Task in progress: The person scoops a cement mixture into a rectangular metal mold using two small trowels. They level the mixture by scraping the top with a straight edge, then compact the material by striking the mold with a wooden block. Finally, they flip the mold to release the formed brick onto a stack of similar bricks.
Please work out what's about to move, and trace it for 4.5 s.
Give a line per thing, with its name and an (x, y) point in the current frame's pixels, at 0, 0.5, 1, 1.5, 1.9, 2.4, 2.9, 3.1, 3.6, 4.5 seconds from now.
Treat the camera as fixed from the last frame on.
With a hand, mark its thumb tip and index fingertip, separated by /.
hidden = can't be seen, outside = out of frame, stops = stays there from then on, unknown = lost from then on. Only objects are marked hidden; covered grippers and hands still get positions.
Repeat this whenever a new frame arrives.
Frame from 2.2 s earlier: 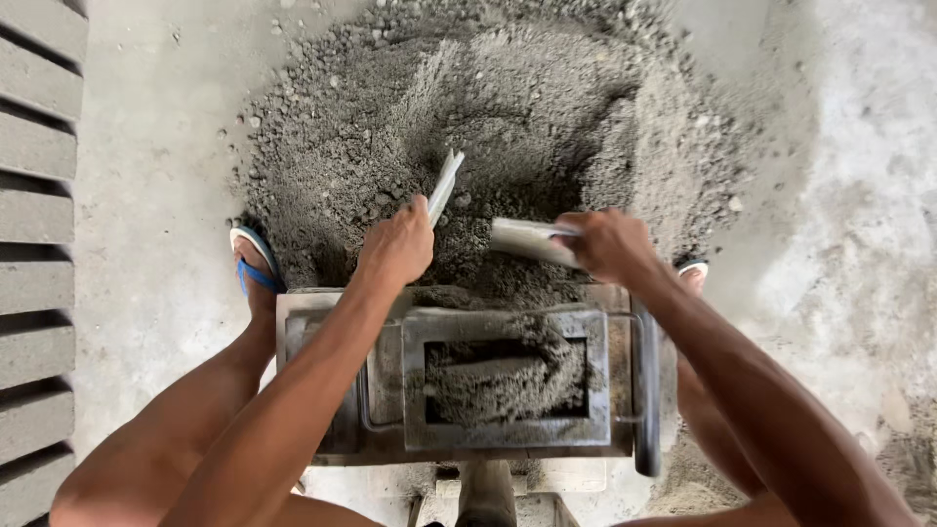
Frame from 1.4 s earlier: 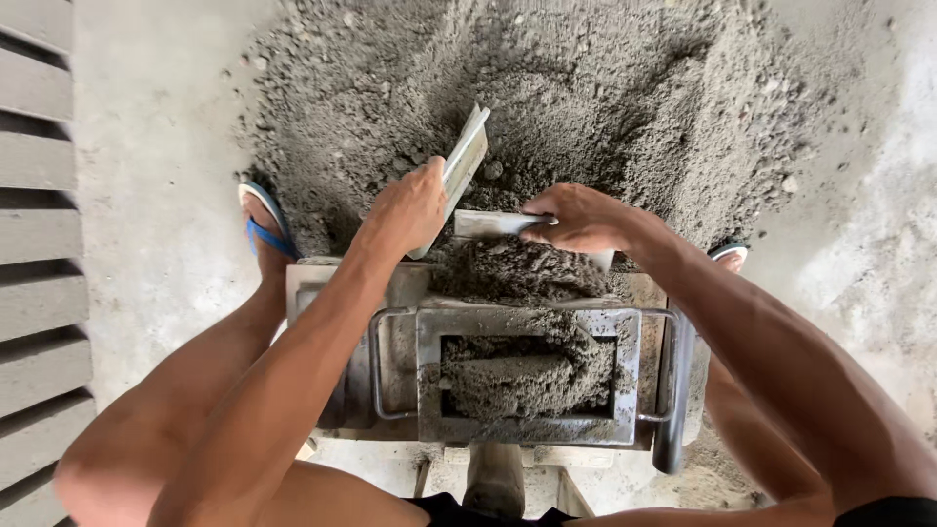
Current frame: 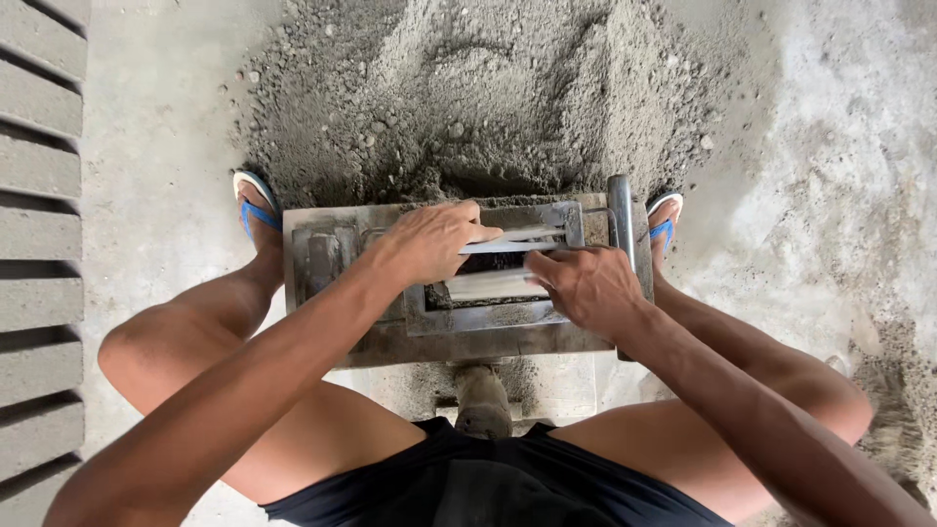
small stained metal scraper: (505, 240) (435, 210) (485, 216) (339, 260) (462, 167) (371, 196) (437, 221) (451, 228) (506, 243) (487, 104)
small stained metal scraper: (492, 284) (498, 239) (522, 357) (645, 277) (539, 150) (460, 173) (520, 212) (523, 226) (495, 288) (533, 88)
left hand: (467, 251)/(490, 242) (423, 284)/(414, 253) (451, 246)/(463, 221) (333, 296)/(320, 279) (437, 178)/(440, 183) (372, 228)/(356, 225) (431, 292)/(420, 261) (462, 305)/(445, 282) (465, 253)/(499, 242) (471, 126)/(471, 117)
right hand: (546, 284)/(541, 282) (576, 268)/(533, 246) (567, 328)/(547, 336) (656, 309)/(658, 334) (567, 172)/(576, 173) (490, 171)/(478, 161) (588, 247)/(554, 219) (559, 298)/(547, 253) (555, 287)/(544, 288) (547, 146)/(559, 117)

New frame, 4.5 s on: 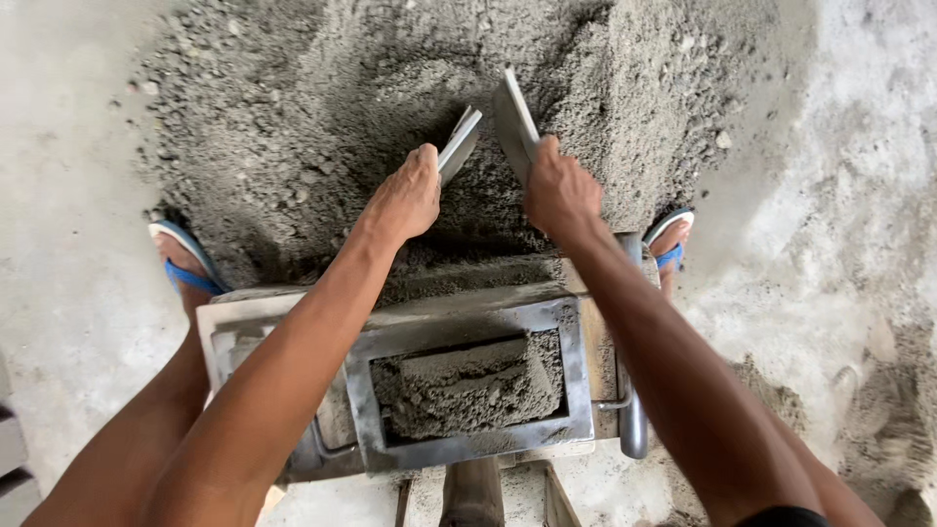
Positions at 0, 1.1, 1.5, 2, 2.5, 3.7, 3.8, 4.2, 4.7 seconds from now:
small stained metal scraper: (457, 145) (423, 180) stops
small stained metal scraper: (517, 123) (525, 158) stops
wooden tamper block with handle: (250, 502) (250, 502) (227, 516) outside (492, 437) (457, 411) (463, 401) (465, 402) (463, 393)
steel rod: (632, 395) (632, 395) (629, 377) (625, 358) (622, 344) outside outside outside outside
left hand: (437, 182)/(436, 166) (101, 487)/(39, 464) (243, 506)/(236, 504) outside (536, 508)/(493, 421) (412, 484)/(391, 389) (416, 466)/(399, 378) (418, 465)/(399, 378) (418, 456)/(396, 371)
right hand: (537, 198)/(553, 155) (40, 508)/(0, 481) outside (226, 459)/(189, 450) (596, 328)/(628, 317) outside/(499, 492) outside/(523, 519) outside outside

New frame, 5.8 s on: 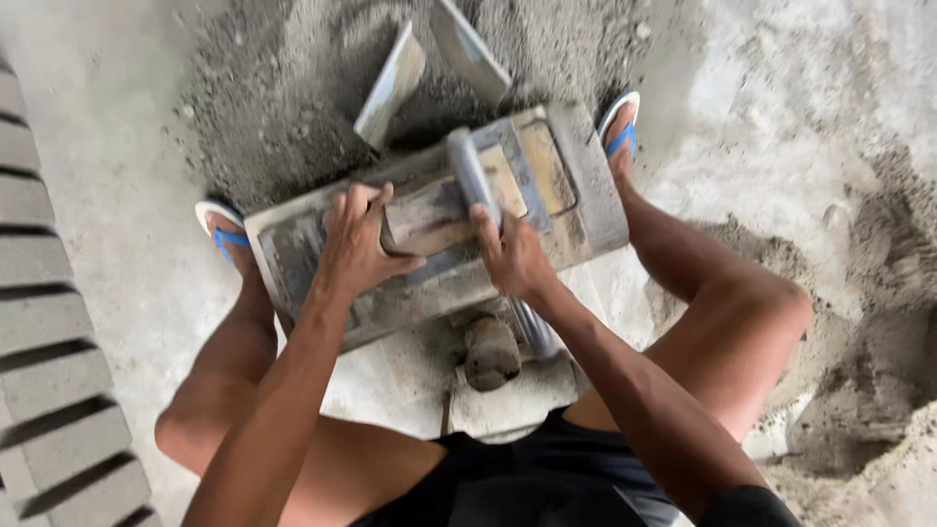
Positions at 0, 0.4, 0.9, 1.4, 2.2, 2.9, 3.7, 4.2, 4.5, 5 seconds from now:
wooden tamper block with handle: (444, 209) (446, 202) (464, 193) (453, 198) (221, 435) hidden hidden hidden hidden hidden
steel rod: (501, 242) (479, 249) (563, 219) (550, 156) stops
wide aluminium straight-edge scraper: hidden hidden hidden hidden hidden hidden hidden (787, 312) (759, 356) (776, 361)
left hand: (426, 264)/(390, 191) (425, 265)/(389, 190) (484, 232)/(451, 175) (476, 222)/(453, 185) (234, 453)/(201, 443) (209, 227)/(186, 209) (725, 121)/(717, 71) (850, 270)/(826, 256) (870, 302)/(851, 292) (906, 281)/(883, 268)
right hand: (467, 215)/(478, 250) (451, 220)/(459, 268) (545, 178)/(542, 221) (504, 194)/(486, 175) (216, 470)/(202, 424) (382, 207)/(367, 180) (848, 219)/(834, 179) (790, 349)/(785, 348) (747, 357)/(746, 371) (768, 359)/(763, 375)

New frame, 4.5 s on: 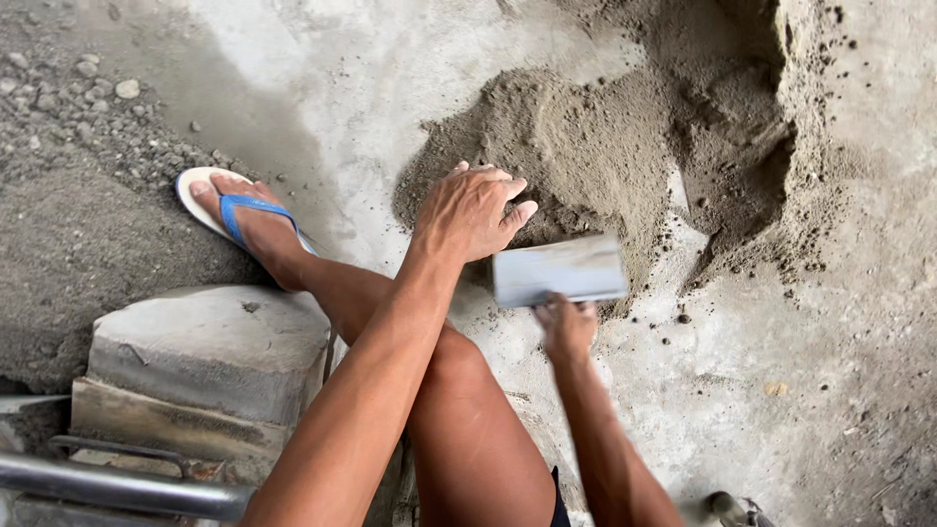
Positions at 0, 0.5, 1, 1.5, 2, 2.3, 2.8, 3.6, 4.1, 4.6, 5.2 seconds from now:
wide aluminium straight-edge scraper: (559, 272) (579, 254) (316, 246) outside outside outside outside outside outside outside outside
left hand: (534, 210)/(526, 190) (500, 214)/(492, 183) (56, 478)/(31, 412) outside outside outside outside outside outside outside outside
right hand: (545, 295)/(566, 292) (567, 269)/(585, 275) (335, 303)/(388, 297) outside outside outside outside outside outside outside outside

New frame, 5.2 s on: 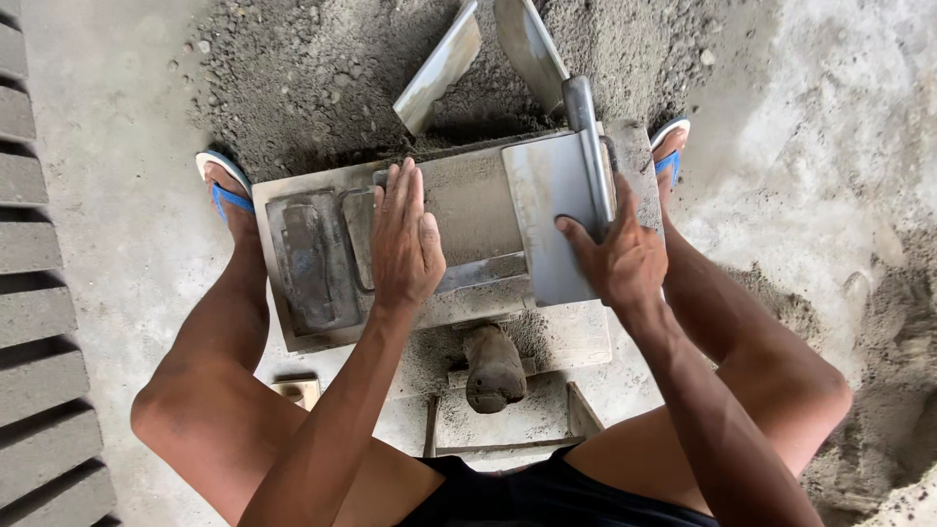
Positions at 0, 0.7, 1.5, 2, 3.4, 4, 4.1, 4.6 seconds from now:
steel rod: (591, 161) (591, 161) (591, 161) (591, 161) (591, 161) (591, 161) (623, 221) (658, 205)
wide aluminium straight-edge scraper: (559, 220) (593, 168) (441, 229) (830, 222) hidden hidden hidden (836, 342)
dark metal press plate with handle: (312, 261) (312, 261) (312, 261) (312, 261) (319, 261) (341, 245) (407, 234) (480, 234)
left hand: (426, 223)/(420, 177) (423, 221)/(417, 177) (391, 221)/(381, 174) (803, 158)/(803, 166) (333, 255)/(299, 243) (349, 262)/(302, 251) (423, 266)/(380, 229) (526, 266)/(505, 223)
right hand: (560, 224)/(620, 186) (615, 188)/(627, 140) (438, 267)/(445, 256) (859, 277)/(876, 277) (470, 271)/(456, 249) (671, 226)/(647, 243) (639, 244)/(624, 252) (640, 235)/(625, 239)

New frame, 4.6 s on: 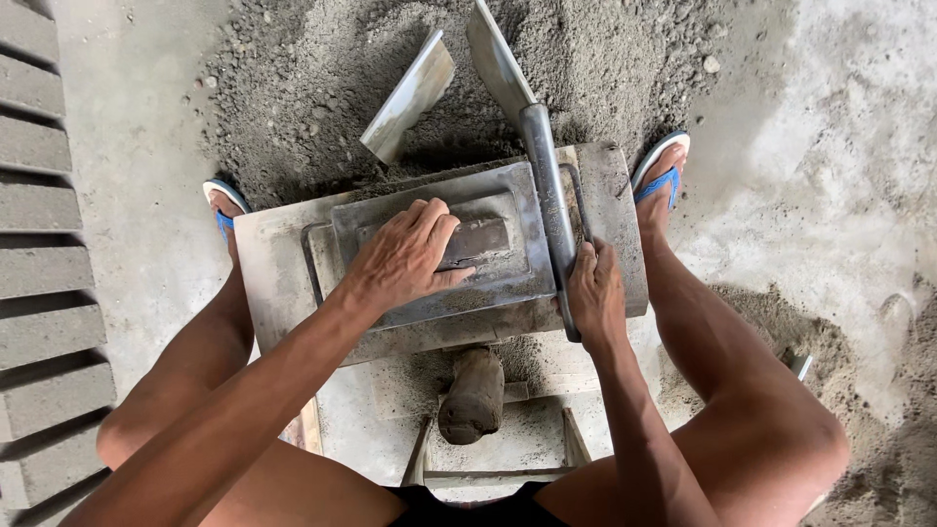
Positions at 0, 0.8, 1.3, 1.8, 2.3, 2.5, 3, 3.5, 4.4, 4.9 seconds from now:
steel rod: (555, 222) (549, 238) (446, 285) (458, 296) (456, 290) (462, 306) (465, 293) (461, 301) (614, 259) (584, 231)
left hand: (470, 280)/(449, 238) (486, 279)/(465, 207) (422, 312)/(388, 226) (421, 305)/(387, 223) (422, 309)/(390, 227) (423, 306)/(389, 224) (426, 305)/(390, 223) (427, 312)/(386, 223) (305, 222)/(311, 224) (314, 221)/(322, 239)
right hand: (592, 248)/(586, 251) (519, 232)/(535, 247) (389, 284)/(427, 277) (426, 299)/(444, 299) (423, 258)/(443, 296) (432, 269)/(439, 311) (444, 284)/(452, 307) (434, 276)/(447, 309) (597, 230)/(616, 275) (577, 186)/(587, 171)

